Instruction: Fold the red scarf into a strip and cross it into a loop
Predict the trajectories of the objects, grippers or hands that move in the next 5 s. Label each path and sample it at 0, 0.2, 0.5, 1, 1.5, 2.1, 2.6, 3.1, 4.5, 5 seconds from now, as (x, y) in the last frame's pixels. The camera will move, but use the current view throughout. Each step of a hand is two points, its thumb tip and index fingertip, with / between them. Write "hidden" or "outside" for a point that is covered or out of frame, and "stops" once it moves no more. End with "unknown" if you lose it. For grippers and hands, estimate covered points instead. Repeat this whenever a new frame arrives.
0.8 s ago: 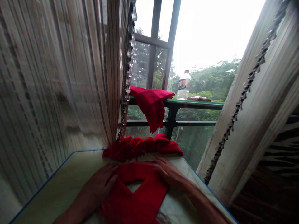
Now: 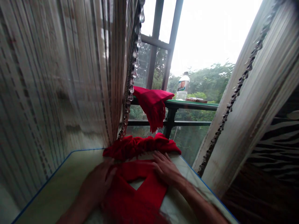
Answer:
red fringed scarf: (135, 196) (135, 197) (137, 199) (139, 199) (138, 201) (138, 201) (138, 199) (137, 200) (142, 215) (142, 215)
left hand: (115, 172)/(117, 164) (110, 167)/(105, 171) (112, 165)/(107, 163) (128, 181)/(134, 168) (121, 179)/(124, 166) (126, 188)/(133, 176) (121, 178)/(126, 166) (109, 172)/(110, 163) (118, 172)/(116, 162) (121, 177)/(119, 165)
right hand: (154, 164)/(152, 157) (159, 158)/(161, 159) (162, 155)/(162, 158) (146, 172)/(142, 160) (145, 176)/(140, 165) (143, 181)/(137, 169) (144, 182)/(137, 169) (154, 167)/(151, 159) (156, 164)/(153, 158) (154, 166)/(152, 159)

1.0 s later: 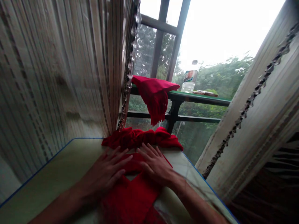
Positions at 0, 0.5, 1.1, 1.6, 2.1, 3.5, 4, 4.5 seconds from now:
red fringed scarf: (131, 189) (131, 191) (131, 190) (131, 189) (130, 189) (133, 205) stops
left hand: (122, 170)/(130, 158) (117, 168)/(121, 156) (120, 177)/(129, 166) (116, 166)/(122, 155) (105, 160)/(108, 152) (114, 160)/(114, 151) (116, 166)/(116, 154) (116, 168)/(115, 156)
right hand: (142, 163)/(139, 151) (140, 167)/(136, 156) (138, 172)/(133, 160) (138, 173)/(133, 160) (152, 159)/(149, 152) (153, 156)/(152, 151) (151, 159)/(150, 152) (150, 160)/(149, 156)

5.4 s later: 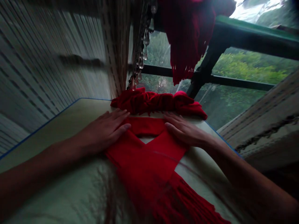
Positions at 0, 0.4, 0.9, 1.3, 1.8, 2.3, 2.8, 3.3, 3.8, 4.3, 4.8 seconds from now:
left hand: (129, 126)/(128, 115) (130, 124)/(128, 112) (129, 125)/(126, 114) (129, 124)/(127, 114) (128, 124)/(126, 113) (126, 120)/(125, 109) (127, 125)/(126, 113) stops

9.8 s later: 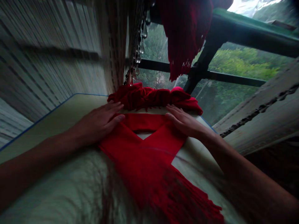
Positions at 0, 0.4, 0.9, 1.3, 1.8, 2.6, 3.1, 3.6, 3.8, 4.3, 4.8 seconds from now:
left hand: (124, 118)/(123, 108) (125, 120)/(124, 109) (125, 118)/(124, 109) (125, 119)/(125, 110) (125, 120)/(124, 109) (125, 122)/(124, 113) (125, 122)/(124, 113) (126, 122)/(125, 112) (126, 121)/(125, 108) (125, 120)/(123, 109) (125, 116)/(121, 101)
right hand: (164, 116)/(162, 109) (164, 117)/(162, 112) (164, 117)/(162, 112) (164, 117)/(161, 112) (164, 116)/(162, 110) (162, 119)/(159, 116) (162, 118)/(160, 113) (160, 120)/(158, 114) (162, 117)/(159, 110) (162, 118)/(160, 111) (164, 114)/(164, 105)

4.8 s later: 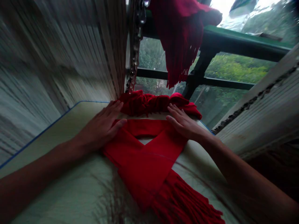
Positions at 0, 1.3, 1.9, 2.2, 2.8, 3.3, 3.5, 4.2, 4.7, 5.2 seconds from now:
left hand: (127, 123)/(124, 108) (127, 124)/(124, 113) (128, 127)/(127, 117) (127, 126)/(126, 116) stops
right hand: (165, 120)/(164, 110) (164, 121)/(163, 114) stops

